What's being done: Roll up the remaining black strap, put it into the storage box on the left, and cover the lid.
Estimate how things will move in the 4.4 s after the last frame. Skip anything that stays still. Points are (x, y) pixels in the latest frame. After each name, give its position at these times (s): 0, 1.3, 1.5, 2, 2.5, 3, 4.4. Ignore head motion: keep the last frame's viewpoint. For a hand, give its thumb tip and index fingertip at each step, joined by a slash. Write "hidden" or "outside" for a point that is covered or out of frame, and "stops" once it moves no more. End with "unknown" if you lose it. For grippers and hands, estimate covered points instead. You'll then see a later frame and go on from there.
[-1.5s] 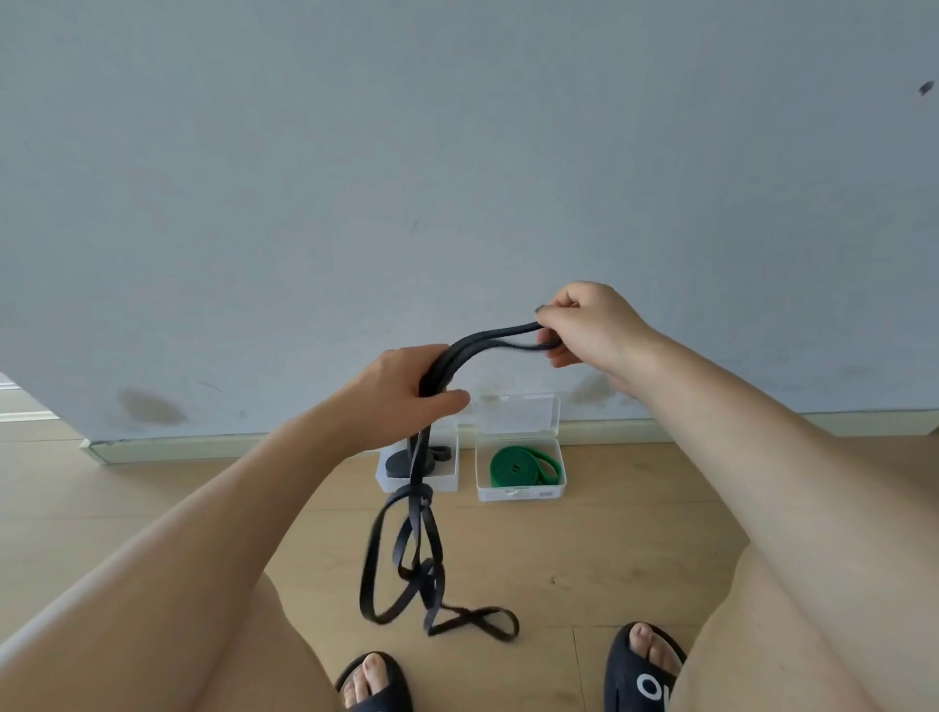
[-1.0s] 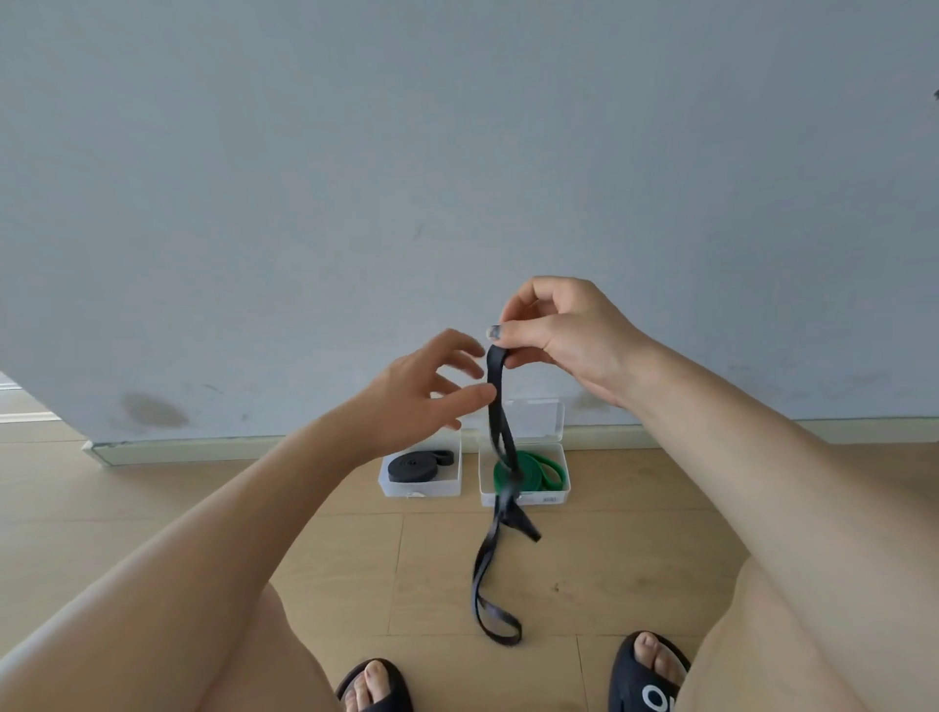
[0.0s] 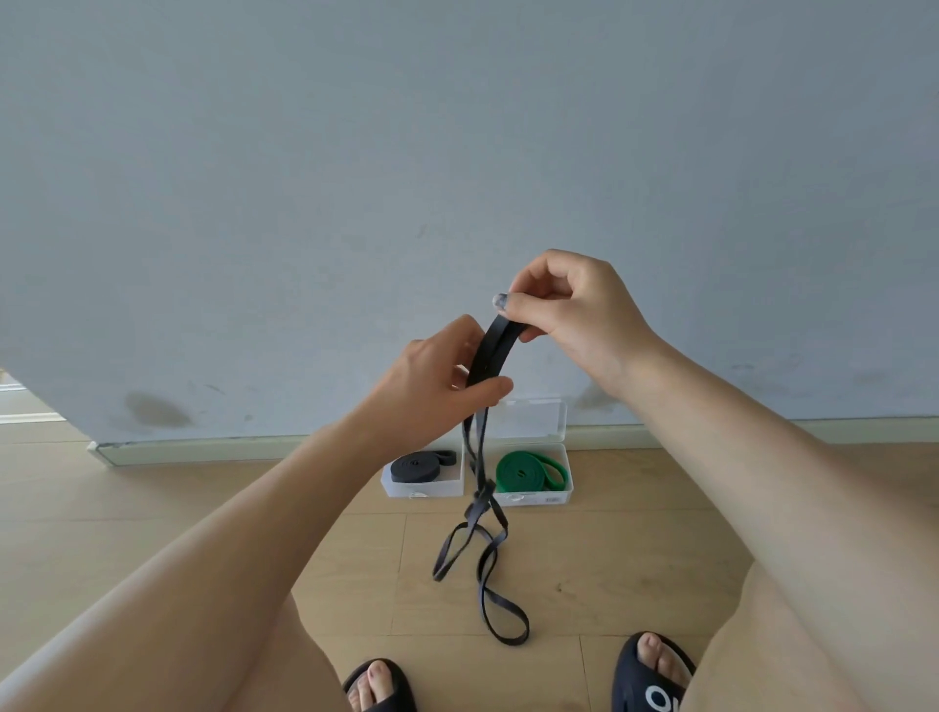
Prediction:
long black rubber strap: (481, 489) (463, 490) (475, 491) (480, 473) (511, 438) (472, 454) (466, 435)
left hand: (501, 380)/(475, 370) (487, 390)/(474, 411) (488, 393)/(487, 419) (494, 411)/(470, 405) (483, 355)/(514, 395) (483, 364)/(481, 363) (480, 357)/(484, 391)
right hand: (501, 302)/(516, 306) (549, 322)/(520, 315) (468, 349)/(475, 392) (489, 324)/(491, 355) (522, 282)/(513, 285) (554, 290)/(544, 293) (512, 295)/(520, 321)

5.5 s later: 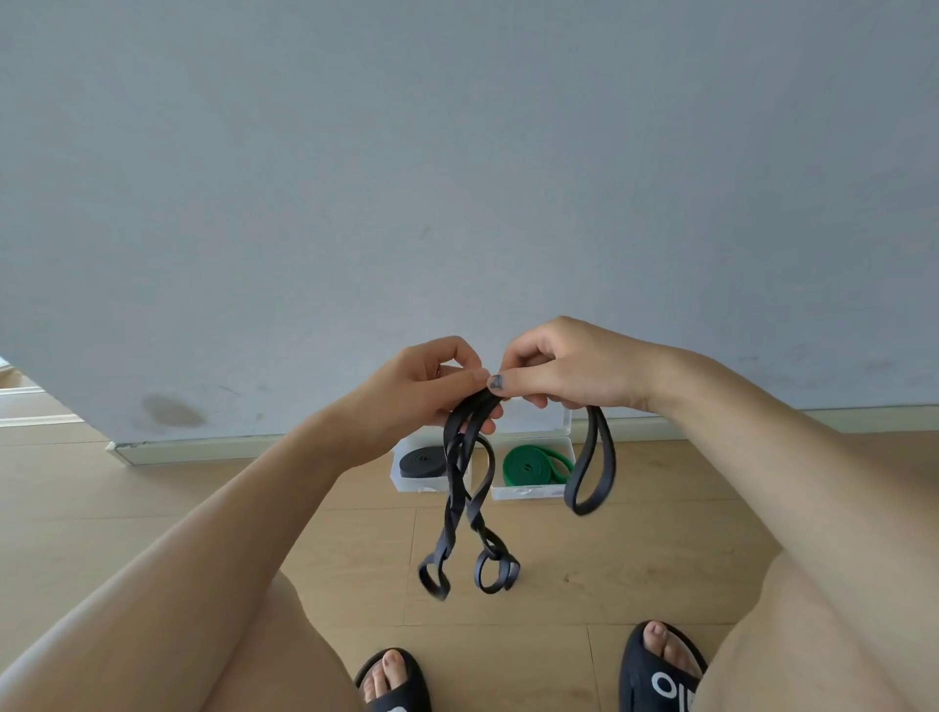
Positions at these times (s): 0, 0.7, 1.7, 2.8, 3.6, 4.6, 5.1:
long black rubber strap: (459, 448) (478, 442) (466, 438) (514, 433) (457, 444) (469, 437) (463, 441)
left hand: (483, 376)/(477, 391) (457, 410)/(494, 411) (344, 499)/(338, 494) (456, 360)/(480, 380) (470, 383)/(460, 390) (472, 381)/(468, 411) (471, 377)/(439, 364)
right hand: (488, 380)/(509, 399) (504, 363)/(515, 372) (527, 332)/(544, 338) (525, 337)/(535, 343) (510, 360)/(517, 371) (492, 329)/(535, 359) (480, 356)/(494, 410)

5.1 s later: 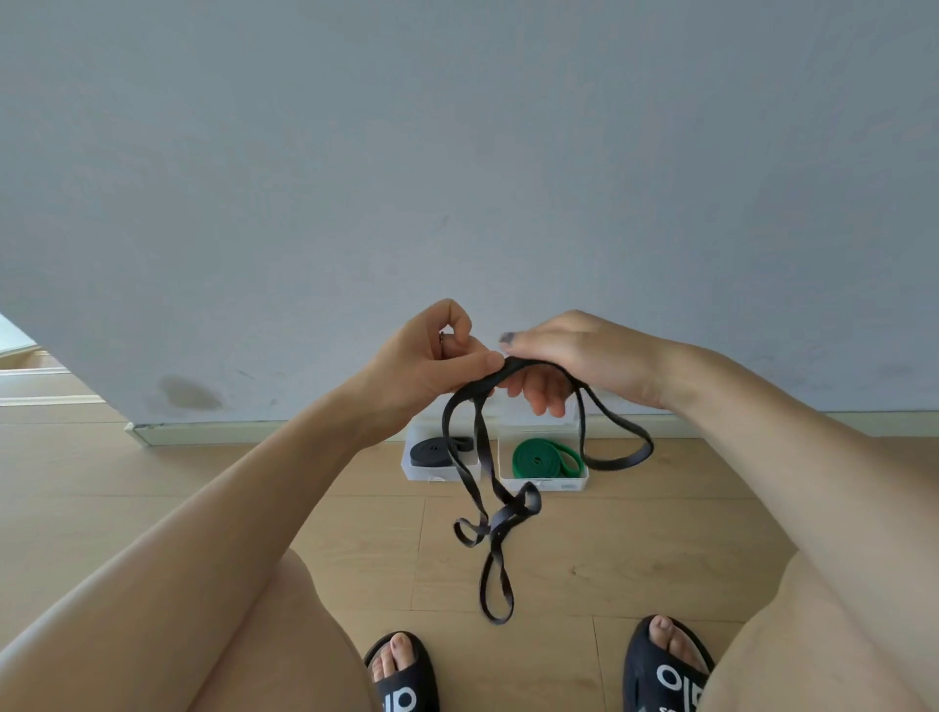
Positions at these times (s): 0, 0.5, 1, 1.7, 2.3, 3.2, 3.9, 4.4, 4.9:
long black rubber strap: (481, 426) (504, 416) (483, 419) (496, 425) (463, 426) (481, 426) (466, 428) (519, 381) (502, 411)
left hand: (490, 363)/(460, 349) (492, 376)/(503, 404) (484, 370)/(466, 352) (489, 394)/(489, 400) (486, 380)/(477, 391) (487, 401)/(488, 420) (491, 384)/(483, 419) (432, 407)/(391, 435) (485, 389)/(509, 391)
right hand: (501, 343)/(512, 396) (518, 318)/(549, 354) (544, 346)/(537, 375) (507, 339)/(537, 368) (523, 331)/(538, 380) (547, 341)/(583, 357) (515, 363)/(540, 388) (550, 329)/(575, 349) (509, 367)/(532, 384)

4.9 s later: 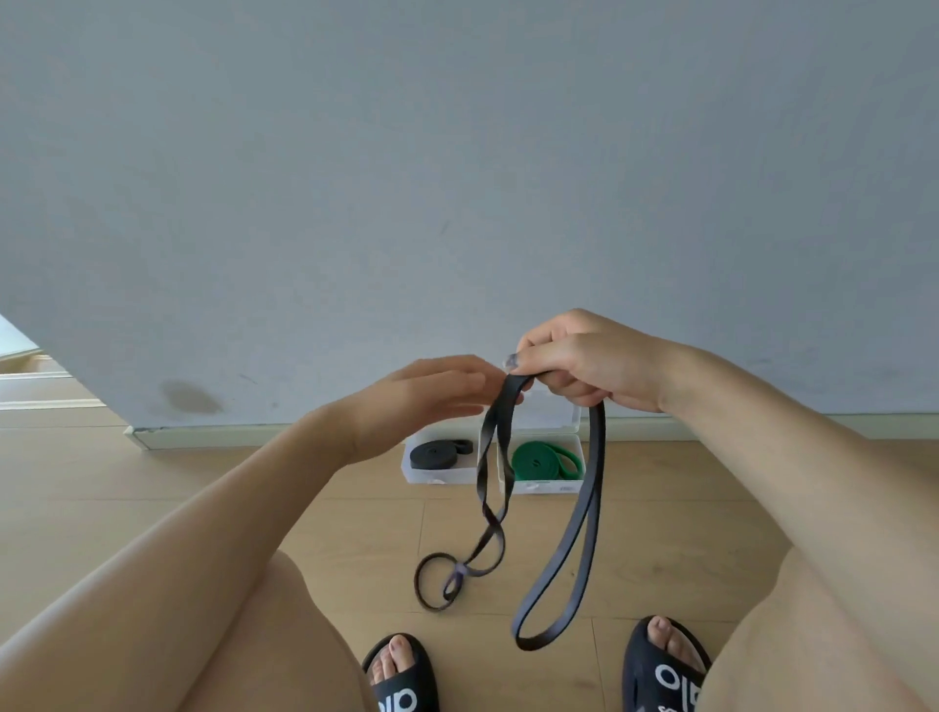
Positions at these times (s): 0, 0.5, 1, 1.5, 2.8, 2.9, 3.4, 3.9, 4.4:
long black rubber strap: (503, 411) (507, 416) (493, 429) (483, 431) (471, 435) (466, 435) (511, 371) (507, 377) (501, 397)
left hand: (487, 390)/(510, 392) (493, 385)/(493, 383) (515, 395)/(501, 385) (504, 406)/(492, 396) (501, 412)/(505, 412) (501, 407)/(505, 411) (499, 383)/(504, 407) (479, 379)/(489, 409) (493, 383)/(496, 422)
right hand: (510, 368)/(532, 385) (512, 360)/(551, 381) (510, 349)/(538, 374) (509, 364)/(533, 384) (501, 375)/(523, 409) (489, 382)/(530, 408) (527, 334)/(573, 361) (534, 349)/(572, 379) (496, 368)/(532, 401)

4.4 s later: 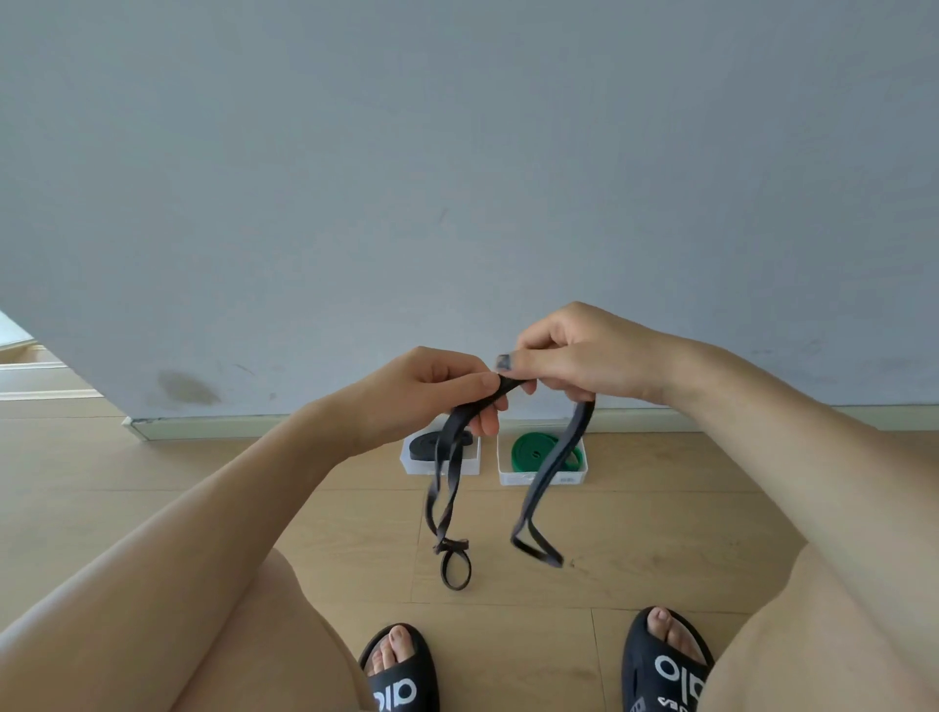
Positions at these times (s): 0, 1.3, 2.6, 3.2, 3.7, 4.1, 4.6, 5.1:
long black rubber strap: (502, 389) (505, 396) (505, 387) (515, 373) (518, 371) (526, 390) (502, 387) (514, 379)
left hand: (493, 374)/(496, 415) (484, 397)/(487, 415) (477, 401)/(488, 430) (476, 389)/(476, 412) (469, 387)/(465, 369) (480, 394)/(471, 386) (484, 386)/(491, 400) (465, 404)/(477, 422)
right hand: (496, 359)/(534, 392) (506, 362)/(549, 394) (514, 346)/(558, 377) (535, 335)/(579, 364) (541, 332)/(580, 360) (508, 347)/(514, 392) (487, 362)/(538, 391) (522, 345)/(571, 370)

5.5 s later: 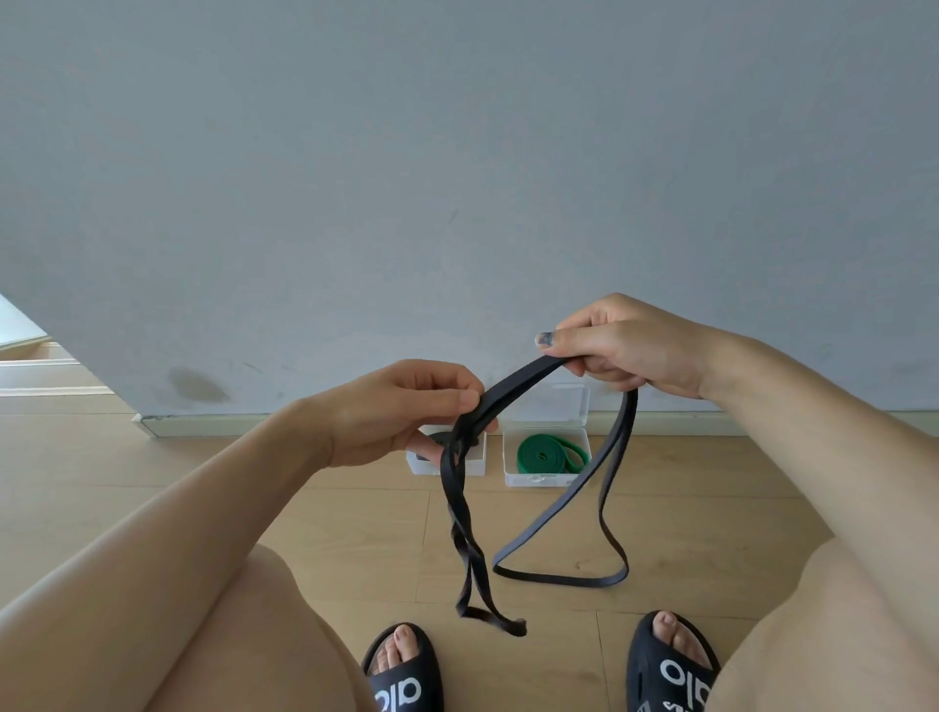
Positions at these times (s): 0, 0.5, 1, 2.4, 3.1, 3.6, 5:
long black rubber strap: (528, 377) (528, 383) (549, 385) (557, 403) (602, 416) (622, 401) (617, 407)
left hand: (477, 404)/(483, 420) (478, 422)/(496, 433) (479, 412)/(489, 425) (475, 426)/(494, 432) (487, 427)/(498, 423) (481, 379)/(474, 375) (473, 403)/(468, 400)
right hand: (538, 344)/(585, 370) (534, 349)/(579, 377) (522, 363)/(536, 411) (528, 395)/(514, 411) (516, 357)/(541, 380) (543, 330)/(561, 355) (530, 340)/(564, 370)

